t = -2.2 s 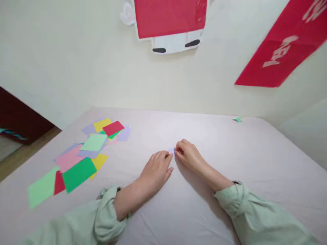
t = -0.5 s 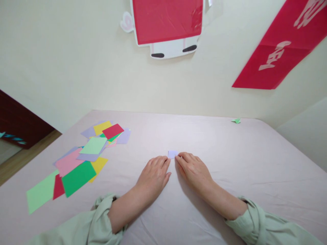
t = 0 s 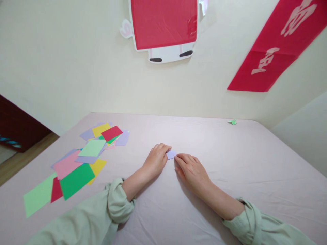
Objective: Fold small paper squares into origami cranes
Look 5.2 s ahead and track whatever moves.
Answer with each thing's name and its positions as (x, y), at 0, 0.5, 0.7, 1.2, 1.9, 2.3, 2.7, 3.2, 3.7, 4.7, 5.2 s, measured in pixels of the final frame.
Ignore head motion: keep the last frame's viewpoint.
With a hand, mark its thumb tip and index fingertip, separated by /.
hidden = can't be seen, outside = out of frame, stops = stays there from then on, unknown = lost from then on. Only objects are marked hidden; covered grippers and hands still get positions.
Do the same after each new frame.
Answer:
small folded lavender paper: (171, 154) (171, 161) stops
left hand: (165, 154)/(172, 150) (168, 161)/(171, 162) (169, 161)/(171, 162) (171, 158)/(170, 160) (171, 158)/(170, 159) (171, 158)/(170, 159) (170, 158)/(170, 159) (165, 159)/(170, 159) (164, 168)/(173, 162) (163, 170)/(172, 163) (163, 165)/(168, 157)
right hand: (179, 167)/(174, 160) (178, 168)/(171, 163) (179, 171)/(171, 164) (180, 170)/(172, 166) (180, 170)/(172, 166) (181, 170)/(172, 167) (180, 171)/(172, 168) (179, 170)/(173, 169) (180, 169)/(171, 166) (178, 169)/(173, 167) (180, 170)/(174, 170)

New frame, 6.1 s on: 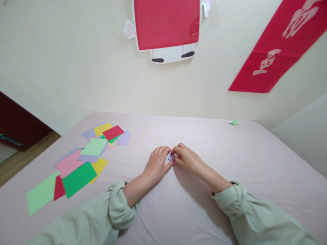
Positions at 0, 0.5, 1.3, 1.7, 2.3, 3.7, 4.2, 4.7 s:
small folded lavender paper: (171, 158) (171, 148) (173, 150) (172, 150) (172, 150) (173, 147) stops
left hand: (173, 162)/(173, 152) (170, 151)/(171, 153) (171, 154)/(170, 158) (171, 155)/(170, 160) (172, 150)/(171, 157) stops
right hand: (175, 157)/(172, 157) (172, 149)/(177, 149) (171, 151)/(172, 152) (172, 151)/(172, 153) (171, 148)/(172, 151) (173, 145)/(176, 151) (173, 144)/(176, 152) (176, 143)/(176, 150)

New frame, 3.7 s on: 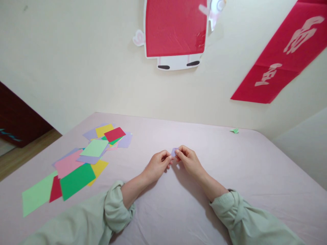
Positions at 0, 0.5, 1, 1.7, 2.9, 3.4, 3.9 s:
left hand: (173, 156)/(172, 161) (172, 156)/(171, 160) (172, 157)/(170, 161) (171, 154)/(169, 156) stops

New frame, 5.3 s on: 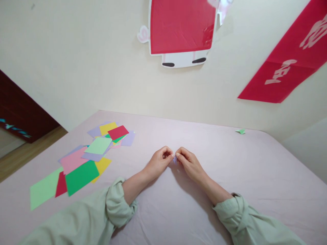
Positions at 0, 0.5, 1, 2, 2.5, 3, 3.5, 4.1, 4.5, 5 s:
small folded lavender paper: (175, 159) (175, 156) (175, 155) (172, 152) (172, 153) (172, 154) stops
left hand: (175, 155)/(173, 157) (176, 153)/(173, 157) (175, 155)/(174, 153) (171, 150)/(172, 152) (171, 150)/(172, 152) (171, 151)/(169, 150) (170, 153)/(171, 153) (173, 158)/(174, 153) (173, 157)/(176, 154) (173, 159)/(178, 153)
right hand: (178, 154)/(179, 160) (178, 151)/(179, 157) (177, 150)/(179, 158) (177, 156)/(176, 153) (176, 157)/(176, 153) (177, 158)/(173, 152) (177, 159)/(171, 153) (177, 157)/(175, 151) stops

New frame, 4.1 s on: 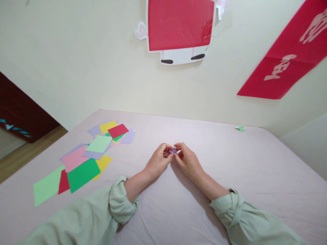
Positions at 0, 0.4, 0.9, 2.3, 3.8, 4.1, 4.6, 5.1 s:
right hand: (176, 155)/(174, 149) (177, 155)/(174, 149) (178, 154)/(175, 149) (176, 153)/(175, 150) (176, 154)/(174, 155) stops

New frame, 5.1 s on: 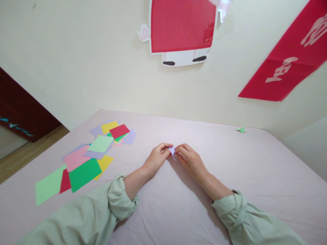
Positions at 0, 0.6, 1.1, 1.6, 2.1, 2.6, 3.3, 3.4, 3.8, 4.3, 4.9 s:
left hand: (170, 151)/(173, 146) (170, 151)/(173, 146) (170, 152)/(174, 147) (170, 152)/(174, 147) (170, 152)/(175, 147) (175, 157)/(177, 147) (172, 155)/(175, 147) (172, 155)/(175, 150) (174, 155)/(174, 153) (177, 157)/(176, 152) (174, 159)/(177, 154)

